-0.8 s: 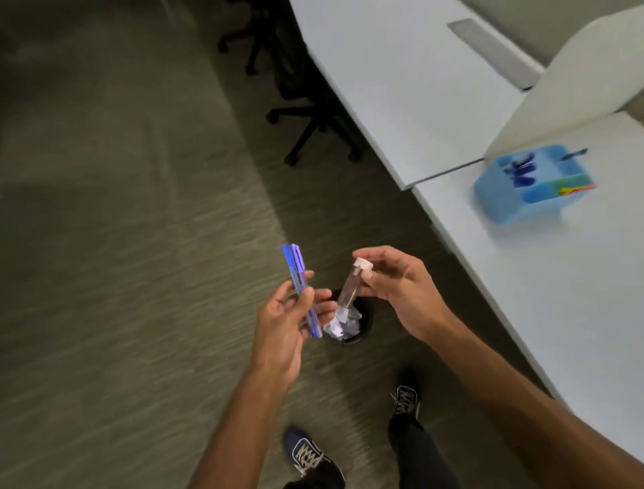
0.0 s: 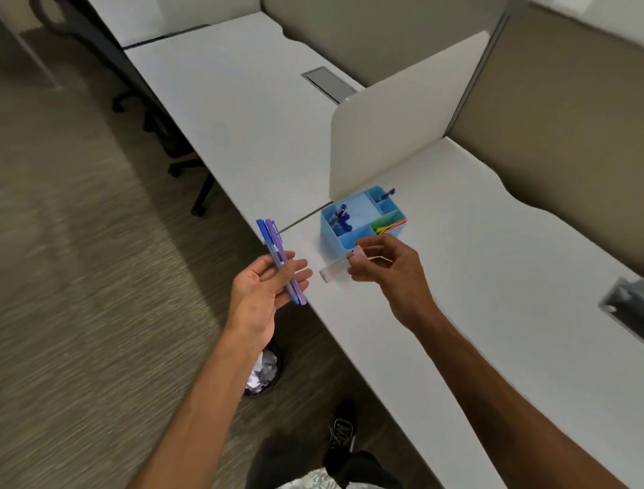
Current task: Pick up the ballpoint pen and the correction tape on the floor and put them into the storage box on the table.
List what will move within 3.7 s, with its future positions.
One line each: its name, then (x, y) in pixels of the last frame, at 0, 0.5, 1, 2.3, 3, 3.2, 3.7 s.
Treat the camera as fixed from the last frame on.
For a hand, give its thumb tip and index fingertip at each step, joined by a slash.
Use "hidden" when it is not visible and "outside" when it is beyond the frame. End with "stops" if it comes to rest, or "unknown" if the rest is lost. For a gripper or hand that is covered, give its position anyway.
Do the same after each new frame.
blue and purple ballpoint pens: (282, 262) (334, 213) (341, 195) (352, 194) (386, 182) (399, 169) (386, 186)
small clear tube with white cap: (341, 265) (387, 215) (393, 200) (384, 198) stops
left hand: (294, 264)/(292, 256) (344, 215)/(342, 209) (349, 197)/(350, 195) (359, 196)/(360, 193) (372, 192)/(369, 189) (366, 190)/(362, 177) (359, 196)/(353, 182)
right hand: (350, 254)/(357, 243) (396, 216)/(406, 214) (401, 194)/(403, 194) (383, 187)/(382, 187) (398, 171)/(398, 171) (414, 162)/(416, 160) (391, 182)/(391, 180)

